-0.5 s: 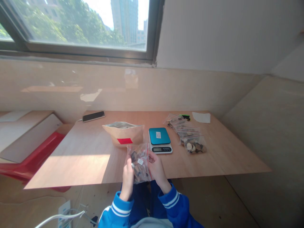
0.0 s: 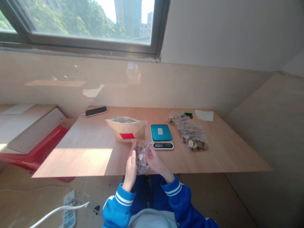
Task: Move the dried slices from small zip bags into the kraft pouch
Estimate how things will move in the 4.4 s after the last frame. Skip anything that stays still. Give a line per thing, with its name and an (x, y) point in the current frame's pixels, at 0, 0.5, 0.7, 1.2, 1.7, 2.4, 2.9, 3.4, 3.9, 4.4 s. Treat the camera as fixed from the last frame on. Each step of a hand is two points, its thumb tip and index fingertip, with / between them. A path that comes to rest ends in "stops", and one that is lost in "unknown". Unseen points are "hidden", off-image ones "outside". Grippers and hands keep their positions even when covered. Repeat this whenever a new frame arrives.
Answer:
small clear zip bag: (142, 156) (136, 156) (135, 155) (133, 155) hidden hidden (130, 151) (133, 156) (131, 157) (134, 158)
handful of dried slices: hidden (147, 153) (145, 152) (145, 148) (139, 116) hidden hidden hidden hidden hidden
handful of dried slices: hidden hidden hidden hidden hidden hidden hidden hidden (138, 160) (137, 116)
left hand: (134, 150)/(136, 142) (128, 151)/(130, 144) (127, 151)/(129, 143) (124, 151)/(128, 143) unknown
right hand: (140, 156)/(141, 142) (137, 155)/(138, 143) (138, 156)/(137, 149) (139, 149)/(138, 145) (133, 119)/(133, 115) (127, 121)/(125, 123) (141, 147)/(129, 144) (136, 165)/(133, 158) (134, 166)/(131, 163) (132, 122)/(130, 113)

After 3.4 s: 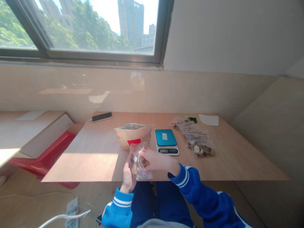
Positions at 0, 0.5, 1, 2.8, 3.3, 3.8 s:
handful of dried slices: hidden (144, 166) (143, 121) hidden hidden hidden
left hand: (132, 155)/(138, 150) (132, 155)/(137, 149) (132, 157)/(135, 149) (129, 156)/(137, 153) (129, 154)/(136, 149) (128, 155)/(132, 148)
right hand: (142, 171)/(139, 164) (140, 171)/(137, 168) (138, 128)/(136, 119) unknown

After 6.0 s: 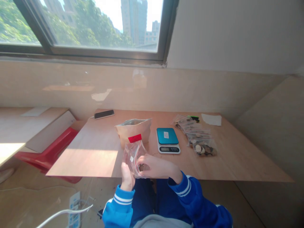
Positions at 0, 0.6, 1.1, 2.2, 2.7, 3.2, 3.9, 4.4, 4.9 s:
small clear zip bag: (134, 160) (134, 161) (134, 160) hidden (140, 158) (138, 158) (136, 158) (142, 158) (120, 155)
right hand: (138, 176)/(137, 176) (141, 174)/(138, 174) (142, 162)/(139, 163) (137, 123)/(133, 120) (145, 156)/(142, 158) unknown

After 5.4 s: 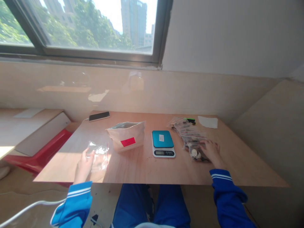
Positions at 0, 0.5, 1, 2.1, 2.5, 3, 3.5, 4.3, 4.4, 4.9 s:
small clear zip bag: (199, 152) (194, 150) (140, 160) (151, 166) (148, 166) (147, 169) (145, 170) stops
left hand: (94, 152)/(89, 149) (131, 159)/(135, 160) (147, 166)/(149, 171) (141, 167)/(144, 158) (142, 164)/(142, 157) (138, 166)/(144, 160) unknown
right hand: (202, 145)/(200, 143) (197, 150)/(194, 151) (148, 166)/(146, 171) (160, 156)/(161, 155) (153, 163)/(148, 156) (143, 174)/(140, 151) (143, 174)/(142, 160) (142, 167)/(141, 159) (142, 166)/(140, 158) (140, 166)/(137, 160)

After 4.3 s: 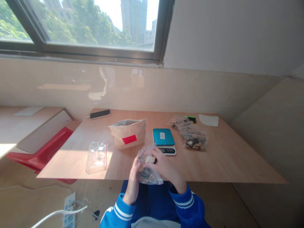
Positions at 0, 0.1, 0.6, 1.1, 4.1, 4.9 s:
small clear zip bag: (149, 167) (149, 167) (148, 167) (138, 163) (133, 163) (130, 161)
handful of dried slices: (152, 160) (152, 159) (150, 160) (147, 130) hidden hidden
handful of dried slices: hidden hidden hidden hidden (138, 156) (129, 121)
left hand: (138, 162)/(140, 154) (139, 163)/(140, 154) (136, 162)/(139, 154) (128, 161)/(138, 157) unknown
right hand: (144, 164)/(143, 156) (144, 163)/(143, 155) (143, 163)/(139, 157) (140, 131)/(138, 127) (134, 163)/(132, 153) (129, 121)/(120, 118)

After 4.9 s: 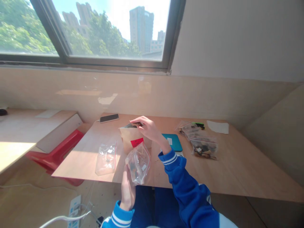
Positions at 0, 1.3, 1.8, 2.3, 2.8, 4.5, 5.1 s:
small clear zip bag: (138, 165) (145, 165) (147, 165) (149, 165) (142, 159) (148, 169) (124, 177)
handful of dried slices: hidden (141, 172) (142, 171) (146, 164) (151, 154) hidden hidden
left hand: (126, 165)/(132, 157) (142, 170)/(134, 156) (143, 169)/(135, 156) (144, 168)/(144, 158) (137, 166)/(137, 159) (143, 173)/(142, 162) (114, 184)/(113, 177)
right hand: (139, 125)/(131, 122) (145, 165)/(143, 162) (145, 172)/(144, 167) (145, 169)/(142, 164) (151, 151)/(151, 152) (154, 145)/(153, 150) (191, 143)/(188, 143)

